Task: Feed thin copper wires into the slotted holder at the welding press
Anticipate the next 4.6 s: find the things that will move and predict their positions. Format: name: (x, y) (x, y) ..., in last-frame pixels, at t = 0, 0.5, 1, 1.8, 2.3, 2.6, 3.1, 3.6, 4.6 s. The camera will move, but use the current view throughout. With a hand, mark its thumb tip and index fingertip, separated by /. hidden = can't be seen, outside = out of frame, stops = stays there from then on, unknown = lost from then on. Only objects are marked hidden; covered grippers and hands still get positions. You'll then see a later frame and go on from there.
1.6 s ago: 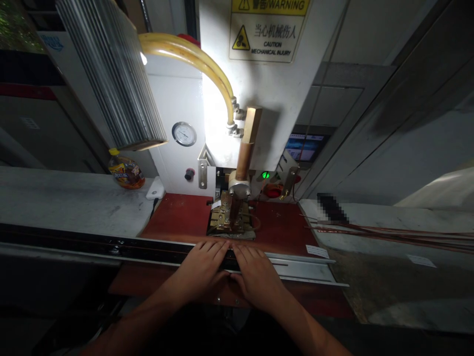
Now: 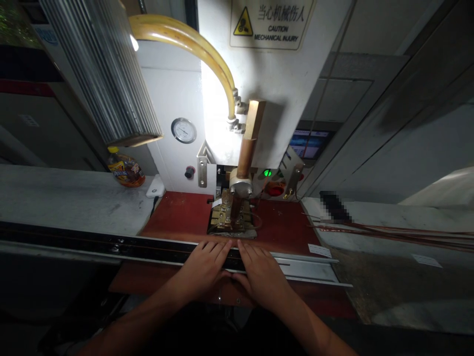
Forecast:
long metal channel with black slotted holder: (164, 250) (161, 251) (155, 251) (160, 251) (160, 251) (161, 251) (158, 251) (151, 251) (153, 251)
left hand: (231, 273)/(233, 244) (224, 272)/(227, 245) (216, 271)/(220, 245) (233, 271)/(235, 247) (234, 271)/(235, 247) (233, 273)/(236, 247) (228, 273)/(234, 246) (217, 273)/(225, 248) (236, 272)/(240, 247)

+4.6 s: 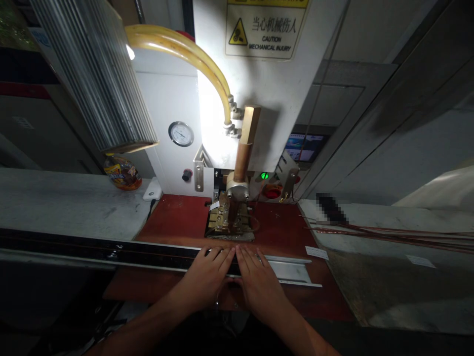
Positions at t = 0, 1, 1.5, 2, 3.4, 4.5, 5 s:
long metal channel with black slotted holder: (150, 255) (151, 254) (150, 255) (149, 253) (169, 258) (174, 259) (174, 260)
left hand: (234, 276)/(237, 250) (234, 277)/(237, 250) (233, 279)/(236, 251) (209, 282)/(209, 247) (238, 284)/(237, 252) (207, 279)/(199, 255) (207, 280)/(198, 256)
right hand: (232, 277)/(234, 250) (234, 275)/(233, 251) (235, 276)/(233, 249) (224, 280)/(229, 246) (229, 285)/(238, 253) (235, 280)/(244, 256) (236, 289)/(242, 256)

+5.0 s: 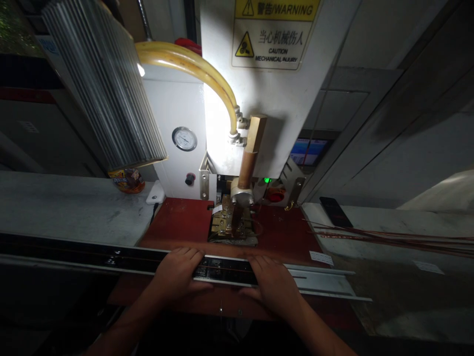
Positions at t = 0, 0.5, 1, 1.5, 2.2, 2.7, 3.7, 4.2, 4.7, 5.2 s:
long metal channel with black slotted holder: (178, 265) (182, 266) (191, 266) (199, 268) (202, 267) (208, 268) (221, 269) (224, 269) stops
left hand: (210, 286)/(202, 261) (215, 289)/(206, 259) (227, 290)/(216, 263) (239, 291)/(227, 264) (215, 291)/(218, 254) (210, 287)/(204, 257) (234, 289)/(226, 264) (235, 294)/(234, 257) (203, 289)/(200, 250) (205, 287)/(193, 261)
right hand: (240, 295)/(246, 261) (247, 294)/(250, 262) (259, 294)/(259, 266) (227, 308)/(232, 258) (230, 292)/(237, 258) (237, 289)/(243, 258) (227, 297)/(233, 257) (233, 291)/(240, 257) (247, 289)/(252, 260) (253, 288)/(256, 262)

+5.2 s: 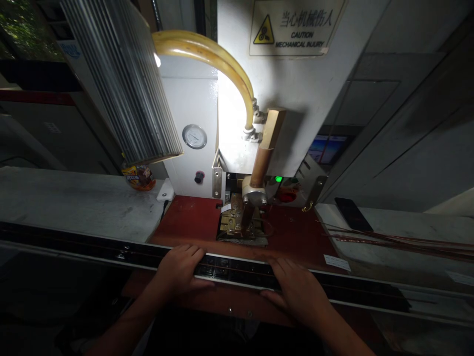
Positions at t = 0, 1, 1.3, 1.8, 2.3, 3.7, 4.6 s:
long metal channel with black slotted holder: (234, 271) (240, 274) (241, 272) (240, 273) (240, 273) (244, 272) (245, 272)
left hand: (214, 285)/(202, 259) (240, 292)/(224, 267) (242, 287)/(226, 267) (226, 288)/(223, 256) (221, 288)/(213, 263) (255, 294)/(235, 265) (219, 288)/(217, 251)
right hand: (263, 290)/(266, 263) (245, 296)/(247, 262) (243, 291)/(250, 262) (247, 293)/(251, 265) (261, 295)/(262, 266) (248, 291)/(250, 257) (261, 292)/(266, 269)

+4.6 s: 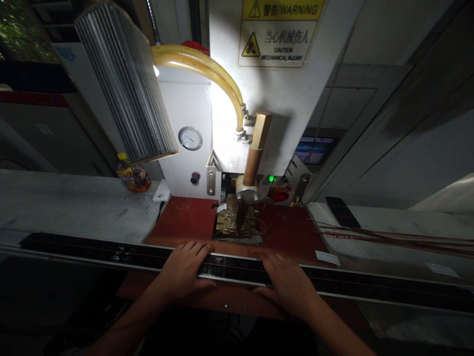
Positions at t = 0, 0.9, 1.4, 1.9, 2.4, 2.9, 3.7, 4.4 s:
long metal channel with black slotted holder: (241, 269) (244, 269) (245, 269) (248, 268) (250, 269) (252, 270) (255, 270) (259, 271)
left hand: (215, 286)/(213, 250) (232, 281)/(220, 262) (242, 290)/(229, 258) (243, 297)/(241, 252) (212, 283)/(209, 247) (216, 284)/(206, 256) (236, 287)/(221, 260) (237, 287)/(231, 256)
right hand: (255, 288)/(260, 266) (255, 288)/(254, 258) (237, 288)/(236, 253) (245, 288)/(246, 257) (256, 289)/(257, 258) (268, 289)/(265, 261) (239, 294)/(237, 253) (246, 286)/(243, 256)

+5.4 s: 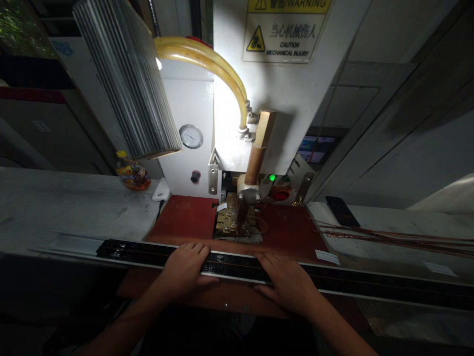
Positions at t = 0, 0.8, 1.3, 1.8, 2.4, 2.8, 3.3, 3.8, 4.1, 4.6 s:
long metal channel with black slotted holder: (261, 270) (269, 271) (270, 270) (270, 272) (273, 273) (274, 273) (277, 273) (282, 273) (283, 274) (287, 274)
left hand: (217, 278)/(207, 258) (236, 285)/(225, 259) (240, 285)/(231, 255) (222, 283)/(219, 251) (220, 282)/(211, 259) (218, 283)/(211, 260) (224, 285)/(215, 261) (237, 284)/(224, 262) (235, 288)/(225, 262) (227, 286)/(224, 253)
right hand: (257, 285)/(253, 258) (239, 290)/(238, 255) (238, 286)/(240, 250) (241, 289)/(243, 253) (249, 288)/(251, 255) (249, 288)/(249, 255) (235, 287)/(234, 253) (236, 284)/(239, 257) (237, 283)/(238, 258) (245, 288)/(245, 257)

